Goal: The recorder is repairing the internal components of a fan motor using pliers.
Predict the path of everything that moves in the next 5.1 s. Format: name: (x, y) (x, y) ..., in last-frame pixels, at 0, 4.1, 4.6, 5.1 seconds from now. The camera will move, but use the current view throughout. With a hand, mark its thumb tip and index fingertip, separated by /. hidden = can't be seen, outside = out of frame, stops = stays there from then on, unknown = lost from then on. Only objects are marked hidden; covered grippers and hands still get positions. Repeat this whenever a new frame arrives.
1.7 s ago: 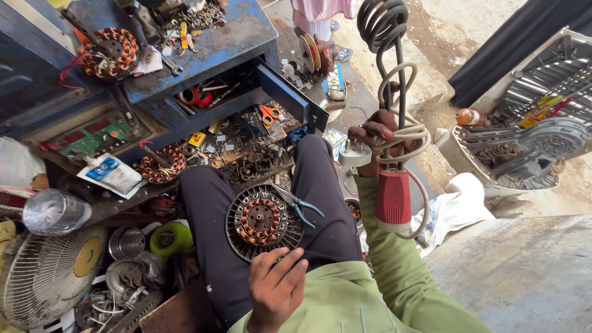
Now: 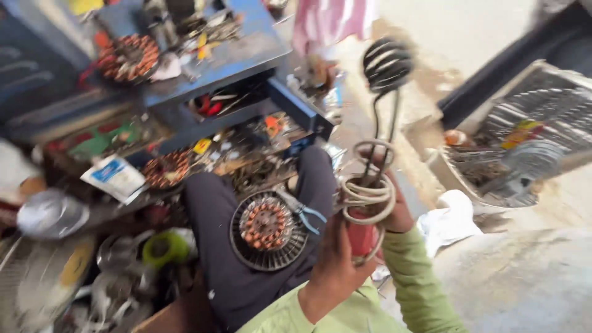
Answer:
immersion heater with red handle and wrapped cord: (372, 166) (482, 42) (469, 57) (461, 71)
right hand: (383, 183)/(372, 158) (479, 36)/(484, 31) (471, 49)/(513, 44) (457, 89)/(461, 89)

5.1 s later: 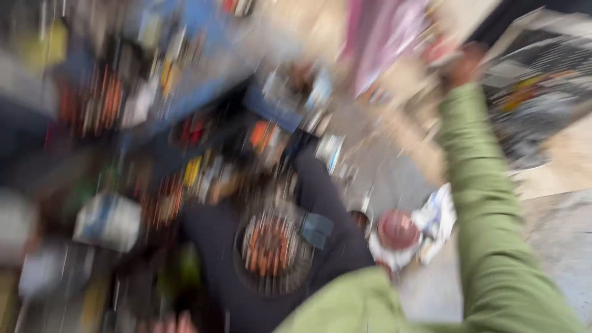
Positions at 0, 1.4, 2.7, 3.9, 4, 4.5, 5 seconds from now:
blue-handled needle-nose pliers: (313, 228) (348, 231) (347, 230) (336, 222) (336, 219) (338, 223) (333, 218)
copper-wound fan stator in round black grille: (270, 246) (278, 209) (273, 202) (275, 197) stops
left hand: outside/(150, 317) (220, 221)/(213, 214) (212, 208)/(211, 205) unknown
right hand: (433, 67)/(438, 65) (324, 282)/(305, 268) (321, 280)/(305, 265) (302, 279)/(293, 260) (306, 272)/(297, 252) (303, 285)/(286, 256) (296, 281)/(284, 248)

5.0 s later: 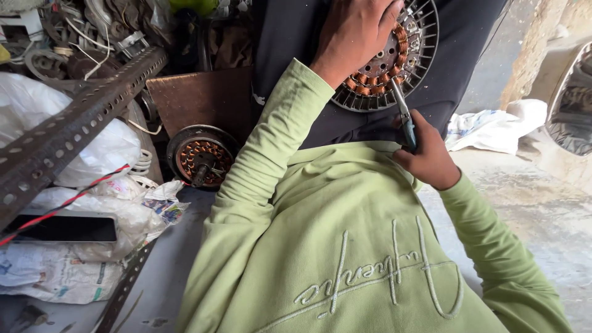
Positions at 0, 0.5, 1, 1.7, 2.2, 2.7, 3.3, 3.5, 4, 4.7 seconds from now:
blue-handled needle-nose pliers: (404, 114) (393, 114) (397, 104) (388, 107) (470, 76) (427, 86) (465, 83) (411, 136) (407, 133) (394, 125)
copper-wound fan stator in round black grille: (377, 54) (378, 62) (386, 58) (386, 60) (396, 53) (396, 49) (389, 64) (370, 72) stops
left hand: (401, 6)/outside (395, 10)/(385, 11) (402, 7)/(389, 11) (405, 9)/(388, 15) (415, 6)/(401, 9) (407, 1)/(399, 2) outside (395, 10)/outside (392, 8)/outside (387, 7)/outside
right hand: (398, 153)/(405, 116) (392, 150)/(406, 117) (403, 139)/(410, 113) (391, 149)/(387, 116) (466, 140)/(453, 104) (431, 99)/(423, 91) (473, 119)/(461, 99) (439, 171)/(407, 152) (433, 167)/(406, 149) (408, 155)/(392, 120)

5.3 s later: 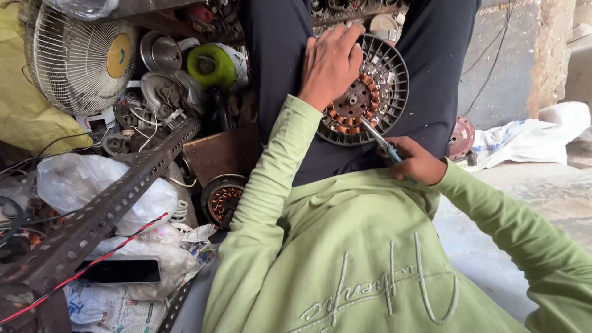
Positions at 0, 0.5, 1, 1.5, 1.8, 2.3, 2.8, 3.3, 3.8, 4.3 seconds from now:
blue-handled needle-nose pliers: (382, 142) (387, 128) (384, 140) (413, 159) (473, 89) (498, 93) (451, 112) (449, 125) (402, 156) (392, 157)
copper-wound fan stator in round black grille: (353, 96) (358, 88) (356, 94) (360, 100) (366, 93) (381, 81) (376, 71) (378, 84) (351, 107) (353, 107)
small copper coil piece: hidden hidden hidden (401, 148) (462, 68) (490, 70) hidden hidden hidden hidden
left hand: (355, 42)/(359, 27) (355, 40)/(363, 30) (352, 37)/(357, 27) (356, 36)/(363, 30) (360, 34)/(366, 25) (391, 43)/(393, 32) (368, 135)/(413, 57) (388, 127)/(394, 40) (366, 71)/(354, 39) (363, 64)/(356, 35)
right hand: (394, 170)/(379, 150) (396, 155)/(401, 132) (392, 174)/(389, 146) (422, 174)/(407, 152) (479, 134)/(464, 115) (498, 128)/(492, 114) (457, 126)/(446, 119) (473, 161)/(443, 142) (435, 188)/(404, 175) (399, 188)/(398, 150)

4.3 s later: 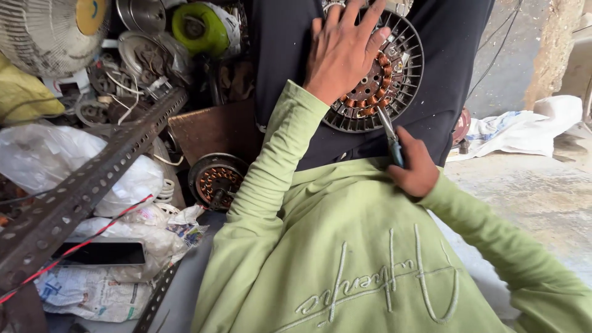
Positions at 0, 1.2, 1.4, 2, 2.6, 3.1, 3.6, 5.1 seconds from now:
blue-handled needle-nose pliers: (391, 137) (396, 132) (395, 129) (398, 110) (426, 114) (481, 115) (449, 117) (411, 145)
copper-wound fan stator in round black grille: (365, 79) (363, 78) (364, 78) (369, 75) (372, 69) (395, 59) (395, 52) (371, 82)
small copper coil piece: hidden hidden hidden hidden (409, 100) (474, 101) hidden hidden
left hand: (385, 29)/outside (380, 25)/outside (380, 27)/outside (383, 26)/(383, 13) (385, 22)/outside (404, 70)/(417, 2) (382, 104)/(433, 12) (395, 30)/outside
right hand: (395, 170)/(399, 130) (393, 167)/(393, 124) (392, 164)/(403, 126) (406, 135)/(420, 112) (435, 162)/(417, 132) (484, 130)/(477, 123) (457, 123)/(445, 120) (434, 179)/(402, 161)

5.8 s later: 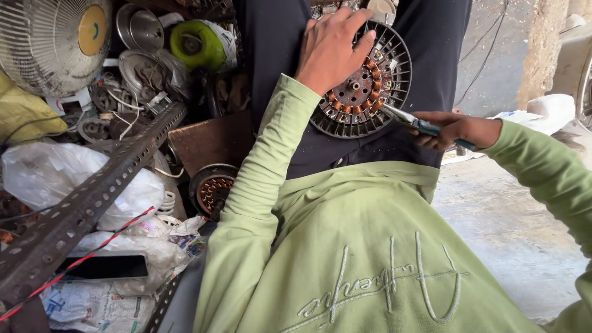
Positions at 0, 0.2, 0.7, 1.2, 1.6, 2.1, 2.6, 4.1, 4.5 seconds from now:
blue-handled needle-nose pliers: (414, 122) (411, 130) (399, 133) (400, 129) (395, 132) (386, 118) (467, 105) (473, 69) (481, 64)
copper-wound fan stator in round black grille: (355, 84) (357, 83) (358, 87) (362, 87) (349, 79) (349, 79) (355, 69) (369, 54) (358, 68)
left hand: (371, 32)/(368, 11) (371, 32)/(368, 11) (371, 34)/(367, 15) (376, 34)/(374, 19) (379, 65)/(376, 41) (374, 55)/(368, 36) (372, 120)/(376, 29) (376, 103)/(354, 50) (355, 84)/(375, 66)
right hand: (445, 143)/(409, 132) (432, 151)/(406, 115) (408, 155)/(412, 110) (405, 162)/(405, 133) (404, 161)/(409, 130) (396, 157)/(395, 126) (465, 128)/(460, 112) (458, 87)/(461, 80) (463, 81)/(469, 70)

